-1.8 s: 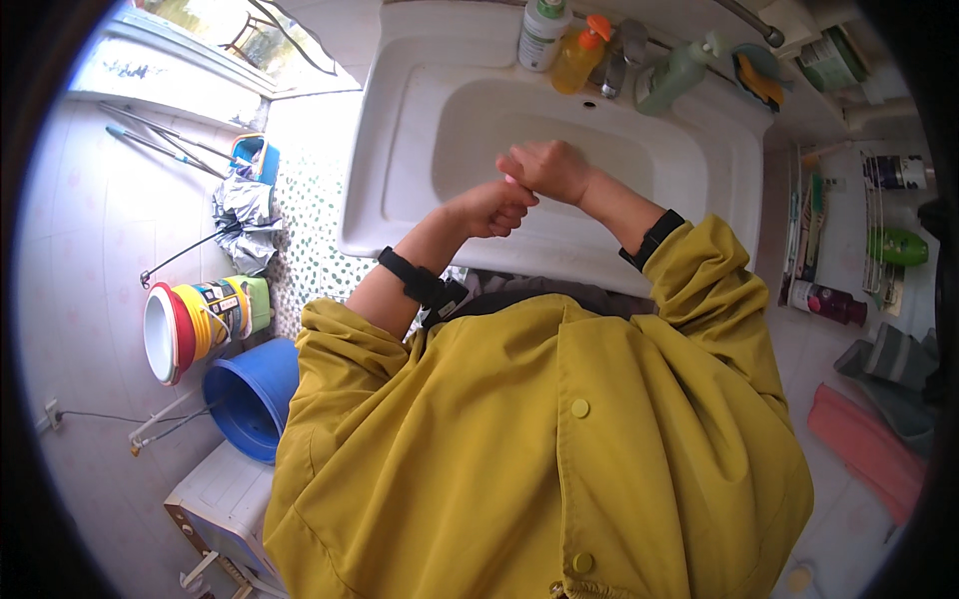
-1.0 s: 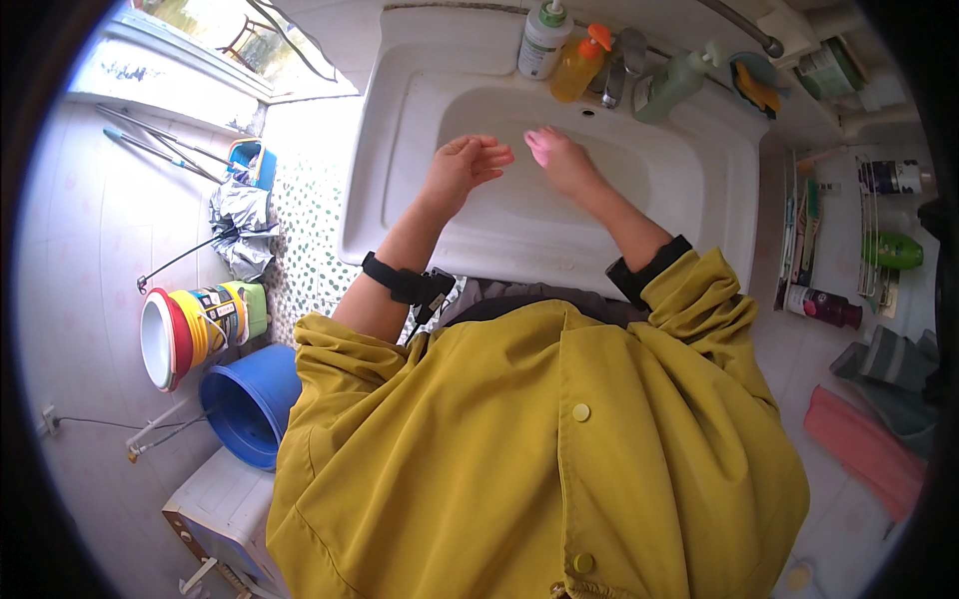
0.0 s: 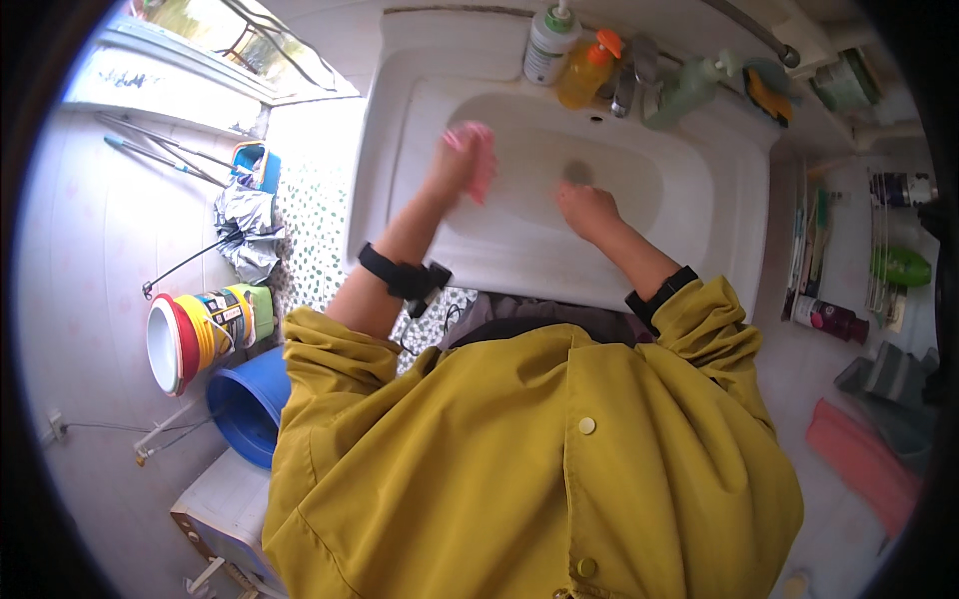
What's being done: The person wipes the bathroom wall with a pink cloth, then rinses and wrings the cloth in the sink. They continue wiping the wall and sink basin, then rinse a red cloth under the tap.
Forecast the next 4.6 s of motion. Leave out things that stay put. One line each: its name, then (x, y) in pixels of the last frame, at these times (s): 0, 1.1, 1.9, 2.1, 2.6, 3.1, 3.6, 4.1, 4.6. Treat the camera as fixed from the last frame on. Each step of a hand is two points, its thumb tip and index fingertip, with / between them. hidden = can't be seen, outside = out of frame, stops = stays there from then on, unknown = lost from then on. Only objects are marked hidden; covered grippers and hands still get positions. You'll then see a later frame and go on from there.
small pink cloth: (474, 157) (410, 99) stops
left hand: (476, 133)/(487, 139) (439, 225)/(439, 219) (440, 236)/(442, 224) (441, 235)/(443, 224) (444, 220)/(444, 212) (443, 220)/(443, 214) (447, 222)/(445, 213) (450, 234)/(446, 224) (451, 230)/(445, 221)
right hand: (564, 199)/(567, 199) (579, 197)/(574, 188) (573, 181)/(581, 181) (571, 181)/(577, 179) (606, 215)/(612, 216) (610, 211)/(609, 211) (616, 166)/(610, 174) (642, 74)/(620, 86) (635, 57)/(623, 64)

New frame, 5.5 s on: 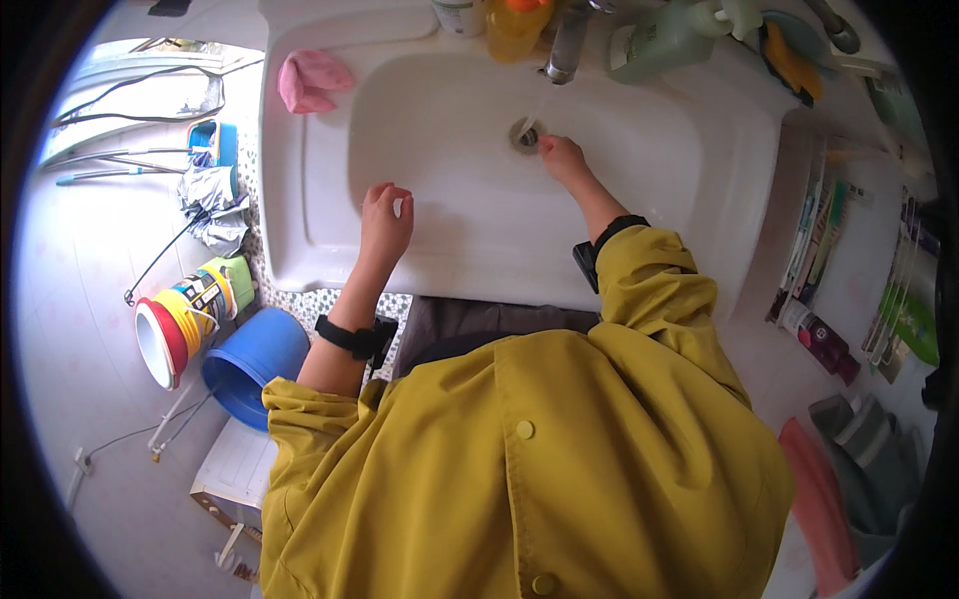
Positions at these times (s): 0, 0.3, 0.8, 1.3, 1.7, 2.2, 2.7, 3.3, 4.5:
small pink cloth: (312, 81) (312, 81) (312, 81) (312, 81) (312, 81) (312, 81) (319, 73) (543, 142) (463, 92)
left hand: (406, 199)/(405, 195) (404, 211)/(401, 208) (412, 203)/(410, 199) (418, 193)/(416, 190) (414, 190)/(414, 189) (411, 187)/(413, 187) (326, 94)/(300, 66) (439, 176)/(443, 170) (412, 178)/(420, 176)
right hand: (540, 145)/(539, 144) (533, 142)/(537, 135) (540, 110)/(530, 114) (555, 77)/(531, 73) (574, 81)/(551, 76) (550, 89)/(527, 92) (506, 125)/(495, 129) (560, 148)/(563, 130) (449, 104)/(462, 82)

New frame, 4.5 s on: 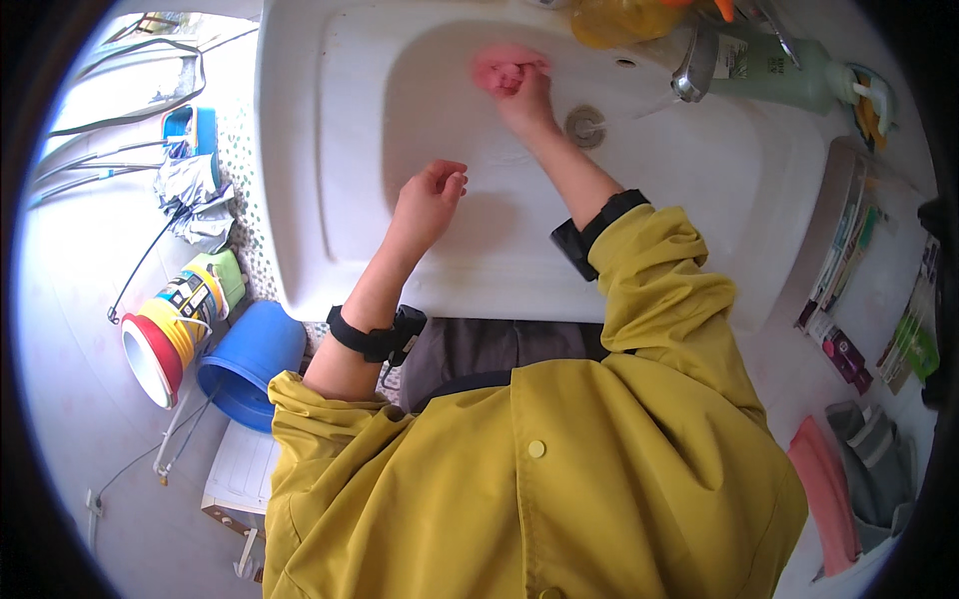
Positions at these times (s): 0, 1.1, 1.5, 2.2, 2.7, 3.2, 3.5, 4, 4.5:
small pink cloth: (508, 69) (604, 141) (671, 166) (714, 177) (527, 248) (659, 105) (524, 60) (466, 52) (524, 187)
left hand: (455, 173)/(461, 170) (523, 166)/(520, 157) (552, 178)/(546, 172) (550, 191)/(544, 186) (503, 183)/(496, 178) (504, 183)/(499, 182) (489, 175)/(486, 171) (457, 168)/(457, 167) (441, 146)/(445, 150)
right hand: (489, 81)/(506, 57) (611, 157)/(593, 140) (664, 198)/(654, 170) (707, 204)/(704, 180) (537, 273)/(514, 258) (631, 93)/(634, 86) (505, 66)/(515, 53) (446, 58)/(437, 41) (531, 198)/(522, 182)

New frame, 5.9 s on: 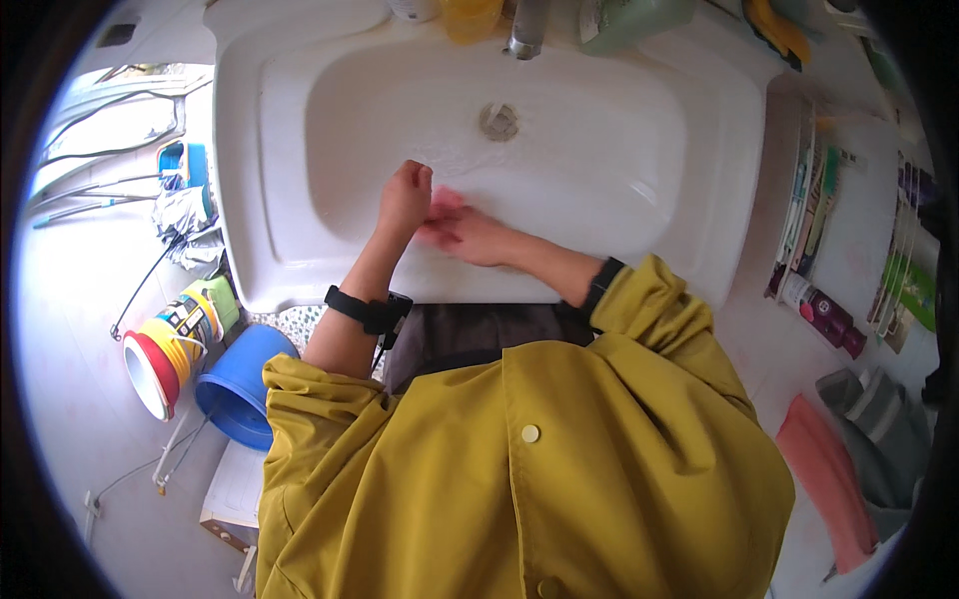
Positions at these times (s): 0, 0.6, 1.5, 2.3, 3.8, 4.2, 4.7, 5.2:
small pink cloth: (442, 214) (524, 124) (475, 111) (350, 107) (539, 210) (423, 207) (330, 131) (248, 64)
left hand: (426, 171)/(423, 175) (427, 169)/(427, 173) (411, 162)/(407, 160) (334, 156)/(332, 152) (467, 203)/(453, 188) (421, 163)/(457, 173) (348, 114)/(347, 122) (295, 61)/(249, 39)
right hand: (437, 239)/(419, 225) (566, 80)/(571, 43) (468, 139)/(461, 124) (348, 129)/(345, 116) (533, 215)/(529, 205) (446, 218)/(437, 204) (491, 161)/(495, 139) (507, 156)/(507, 134)

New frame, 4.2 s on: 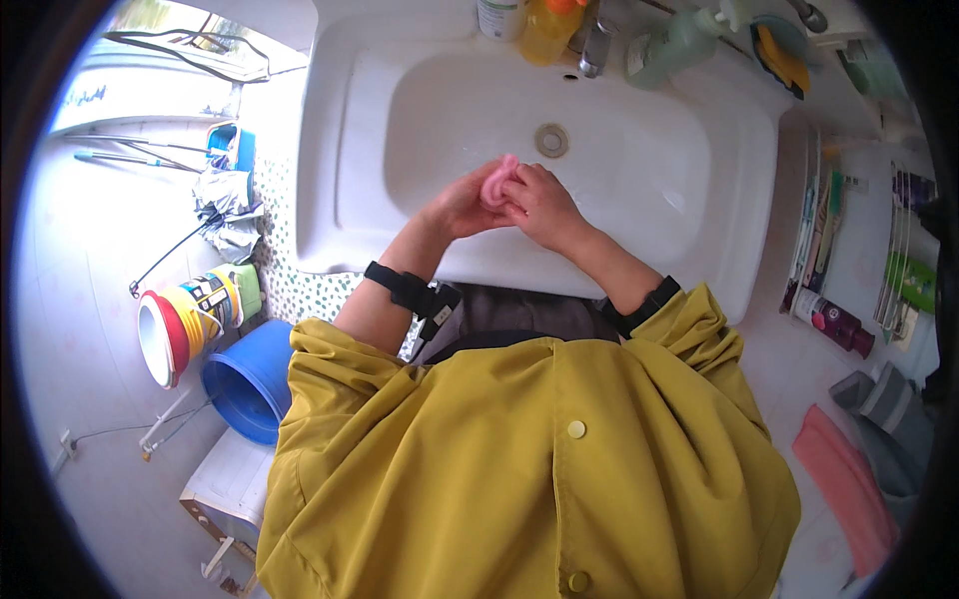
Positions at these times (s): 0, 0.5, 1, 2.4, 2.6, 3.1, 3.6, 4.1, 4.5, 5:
small pink cloth: (499, 183) (422, 118) (364, 44) stops
left hand: (493, 156)/(522, 169) (429, 109)/(424, 117) (389, 54)/(353, 24) (697, 273)/(701, 266) (716, 353)/(717, 348) (707, 388)/(706, 377) (707, 408)/(707, 396) (704, 425)/(703, 410) (698, 407)/(698, 393) (691, 438)/(692, 425)
right hand: (508, 206)/(502, 192) (541, 176)/(546, 158) (554, 174)/(555, 156) (645, 315)/(639, 314) (676, 383)/(669, 382) (728, 449)/(724, 443) (698, 565)/(696, 560) outside outside outside

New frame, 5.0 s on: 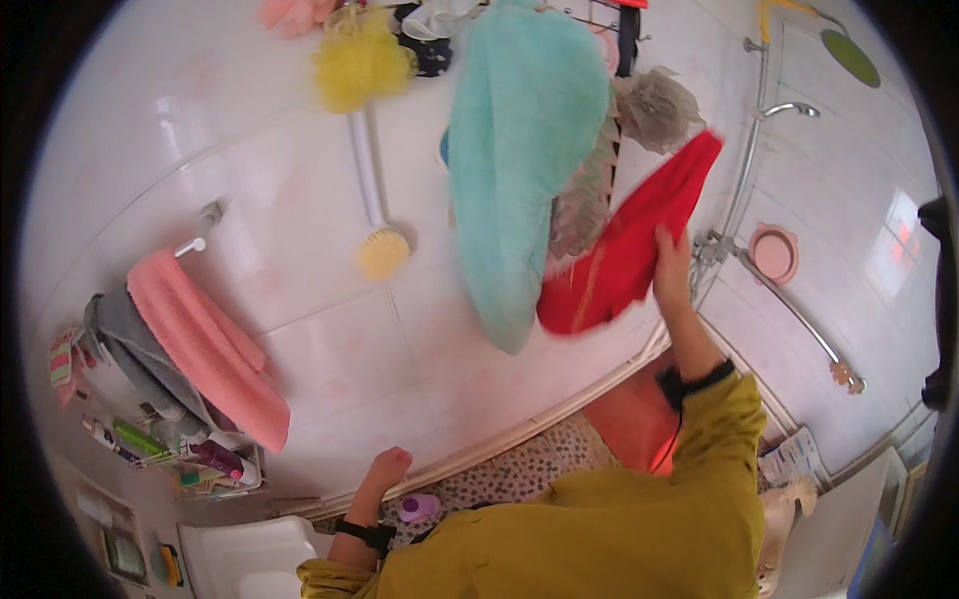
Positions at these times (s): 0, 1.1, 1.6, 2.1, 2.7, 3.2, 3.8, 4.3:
red cloth: (632, 247) (268, 542) (249, 588) outside outside outside outside outside
left hand: (413, 458)/(408, 458) (252, 562)/(251, 546) outside outside outside outside outside outside
right hand: (665, 228)/(668, 213) (282, 465)/(281, 468) (228, 524)/(232, 531) outside outside outside outside outside

